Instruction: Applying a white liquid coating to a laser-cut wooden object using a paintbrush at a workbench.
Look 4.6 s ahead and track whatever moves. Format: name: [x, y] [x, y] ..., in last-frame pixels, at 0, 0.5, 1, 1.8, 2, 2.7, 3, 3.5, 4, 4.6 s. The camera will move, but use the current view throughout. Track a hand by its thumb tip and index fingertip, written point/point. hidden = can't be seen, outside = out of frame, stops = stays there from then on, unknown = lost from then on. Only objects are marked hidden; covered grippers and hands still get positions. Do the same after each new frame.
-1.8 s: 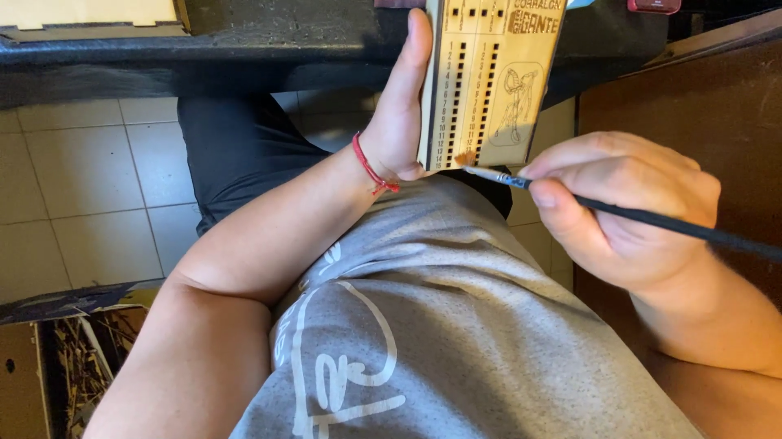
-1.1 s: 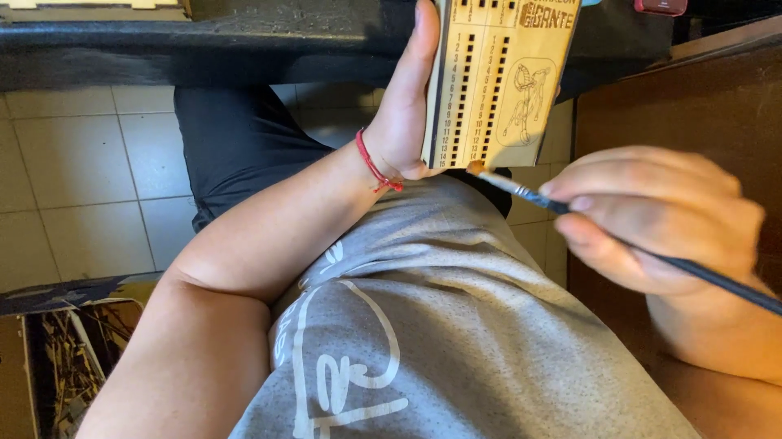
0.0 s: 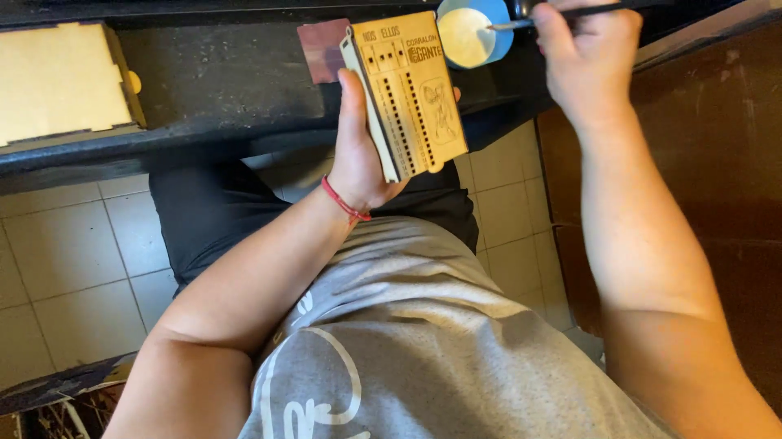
engraved wooden scorekeeping box: [403, 95] [415, 92] [418, 105] [441, 106] [441, 106] [432, 101] [433, 102] [445, 119] [450, 118] [453, 120]
black-handled paintbrush: [572, 15] [544, 23] [607, 7] [545, 52] [533, 61] [535, 133] [574, 107] [585, 39] [568, 72] [563, 67]
left hand: [338, 79]/[434, 56] [357, 71]/[446, 59] [355, 79]/[448, 71] [369, 81]/[463, 66] [369, 83]/[465, 66] [356, 74]/[471, 75] [354, 74]/[468, 70] [361, 90]/[479, 80] [368, 87]/[475, 76] [374, 89]/[473, 84]
right hand: [543, 1]/[541, 9] outside/[526, 5] outside/[605, 3] [544, 18]/[538, 34] [531, 30]/[542, 45] [520, 114]/[541, 129] [589, 78]/[593, 93] [616, 9]/[588, 30] [563, 36]/[585, 60] [558, 30]/[572, 55]

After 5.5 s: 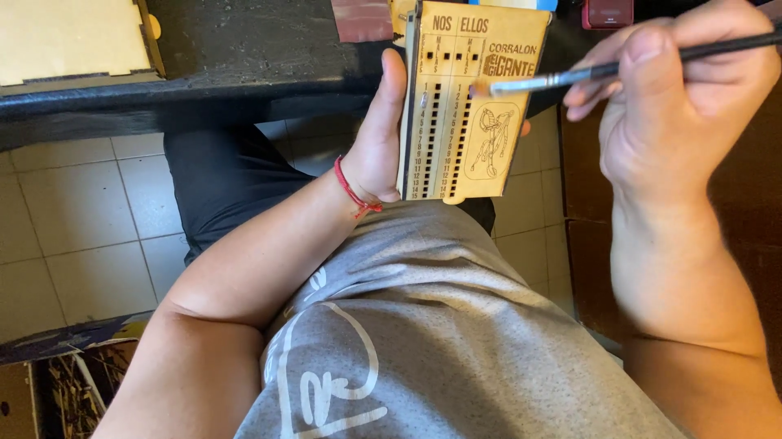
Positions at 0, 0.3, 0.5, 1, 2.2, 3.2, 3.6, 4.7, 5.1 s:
engraved wooden scorekeeping box: [470, 102] [468, 103] [467, 99] [462, 95] [480, 91] [482, 91] [480, 99] [470, 111] [469, 109]
black-handled paintbrush: [648, 65] [633, 89] [626, 129] [612, 189] [621, 191] [564, 248] [623, 231] [697, 88] [694, 57]
left hand: [386, 61]/[513, 67] [383, 63]/[512, 69] [382, 57]/[507, 63] [375, 50]/[513, 69] [392, 49]/[527, 64] [396, 47]/[516, 48] [398, 51]/[523, 60] [398, 71]/[507, 81] [396, 67]/[513, 82]
right hand: [649, 26]/[655, 53] [638, 59]/[652, 78] [608, 106]/[617, 124] [580, 178]/[588, 190] [616, 192]/[612, 183] [513, 216]/[536, 207] [564, 211]/[583, 213] [629, 85]/[650, 75] [640, 46]/[622, 39]

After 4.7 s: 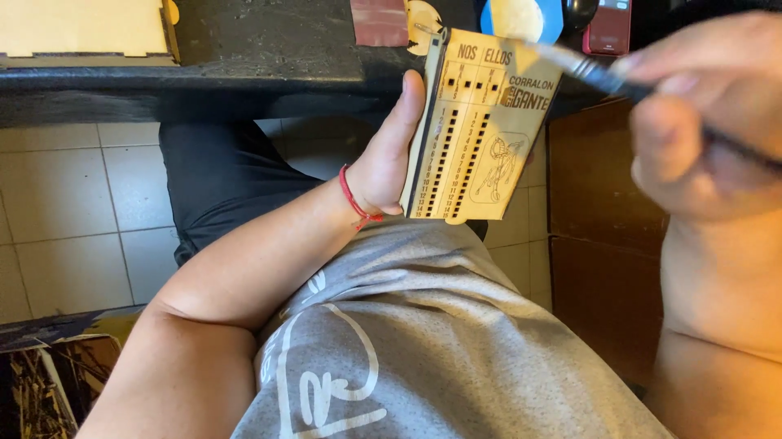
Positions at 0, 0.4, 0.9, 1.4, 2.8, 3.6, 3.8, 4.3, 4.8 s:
engraved wooden scorekeeping box: [477, 126] [477, 123] [476, 122] [480, 125] [483, 114] [484, 112] [480, 108] [469, 106] [476, 104]
black-handled paintbrush: [696, 122] [695, 93] [712, 116] [647, 139] [623, 140] [621, 110] [613, 115] [585, 159] [580, 231]
left hand: [410, 81]/[513, 99] [409, 77]/[519, 100] [403, 77]/[518, 103] [409, 79]/[516, 103] [412, 74]/[502, 68] [427, 82]/[500, 66] [430, 82]/[465, 63] [416, 75]/[500, 67] [405, 67]/[497, 72]
right hand: [635, 114]/[653, 106] [647, 78]/[628, 70] [666, 105]/[650, 87] [605, 133]/[618, 129] [573, 133]/[559, 129] [610, 72]/[598, 98] [606, 71]/[611, 95] [532, 133]/[554, 161] [514, 209]/[535, 207]

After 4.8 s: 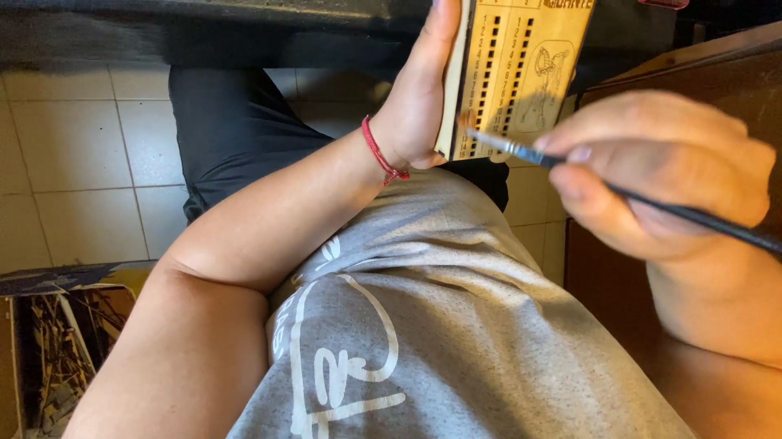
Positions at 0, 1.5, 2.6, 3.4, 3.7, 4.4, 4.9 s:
engraved wooden scorekeeping box: [519, 51] [524, 58] [515, 57] [524, 66] [523, 70] [530, 73] [515, 96]
black-handled paintbrush: [635, 198] [667, 150] [592, 220] [724, 112] [707, 136] [751, 69] [654, 196]
left hand: [441, 2]/[548, 12] outside/[561, 6] outside/[546, 0] [450, 1]/[573, 39] outside/[578, 37] [468, 11]/[576, 48] [462, 28]/[561, 63]
right hand: [557, 169]/[580, 170] [580, 127]/[589, 134] [534, 182]/[546, 164] [619, 138]/[616, 87] [607, 136]/[641, 141] [753, 144]/[652, 42] [571, 151]/[629, 172]

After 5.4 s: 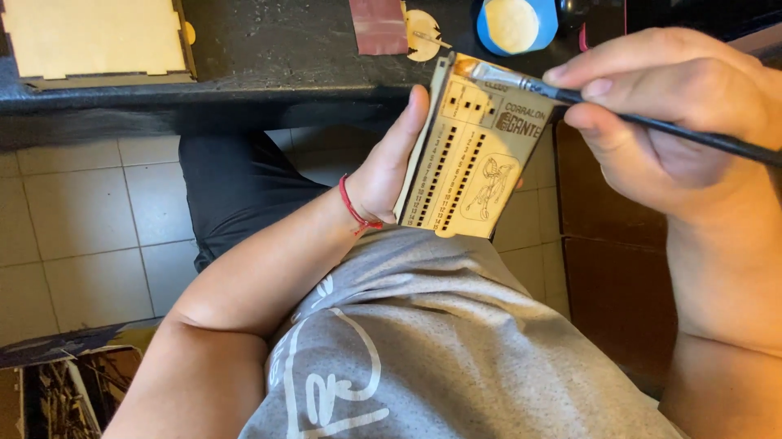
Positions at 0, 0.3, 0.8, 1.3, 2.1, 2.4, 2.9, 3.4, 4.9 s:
engraved wooden scorekeeping box: [473, 146] [452, 143] [452, 142] [451, 136] [459, 132] [466, 132] [464, 135] [467, 133] [475, 133]
black-handled paintbrush: [635, 118] [614, 99] [645, 161] [623, 195] [623, 154] [613, 155] [607, 106] [583, 234] [578, 161]
left hand: [411, 95]/[512, 129] [386, 101]/[494, 118] [378, 94]/[494, 110] [380, 92]/[490, 105] [385, 87]/[497, 106] [393, 85]/[500, 100] [399, 87]/[505, 98] [404, 85]/[496, 85] [395, 96]/[489, 95]
right hand: [567, 112]/[594, 96] [549, 104]/[568, 83] [586, 155]/[593, 147] [560, 175]/[573, 190] [551, 147]/[576, 156] [552, 157]/[582, 165] [557, 94]/[562, 102] [518, 222]/[531, 202] [564, 160]/[579, 154]

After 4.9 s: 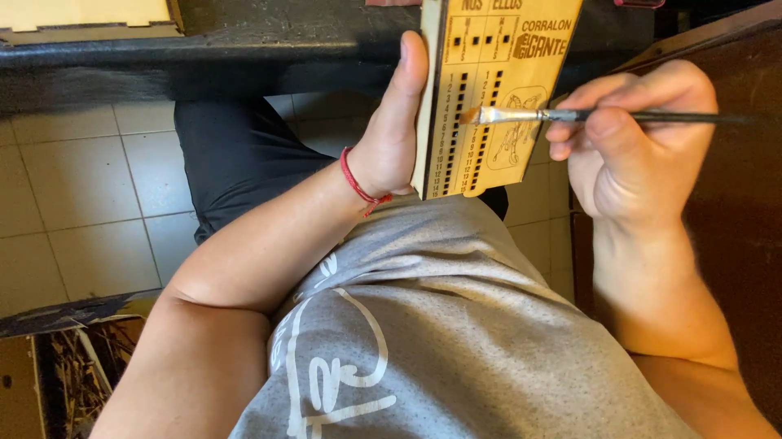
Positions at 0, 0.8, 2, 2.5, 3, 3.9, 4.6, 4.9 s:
engraved wooden scorekeeping box: [496, 89] [497, 92] [495, 93] [496, 95] [499, 91] [496, 90] [492, 93] [508, 108]
black-handled paintbrush: [617, 117] [597, 157] [650, 165] [665, 45] [687, 45] [618, 217] [633, 129] [632, 187]
left hand: [406, 46]/[514, 45] [409, 30]/[541, 59] [405, 37]/[538, 66] [414, 42]/[542, 50] [419, 37]/[546, 43] [409, 38]/[531, 55] [408, 41]/[536, 59] [432, 62]/[538, 84]
right hand: [601, 116]/[618, 109] [560, 161]/[596, 160] [592, 173]/[624, 148] [683, 44]/[676, 36] [692, 50]/[660, 57] [564, 217]/[574, 189] [656, 131]/[645, 118] [572, 184]/[547, 148]

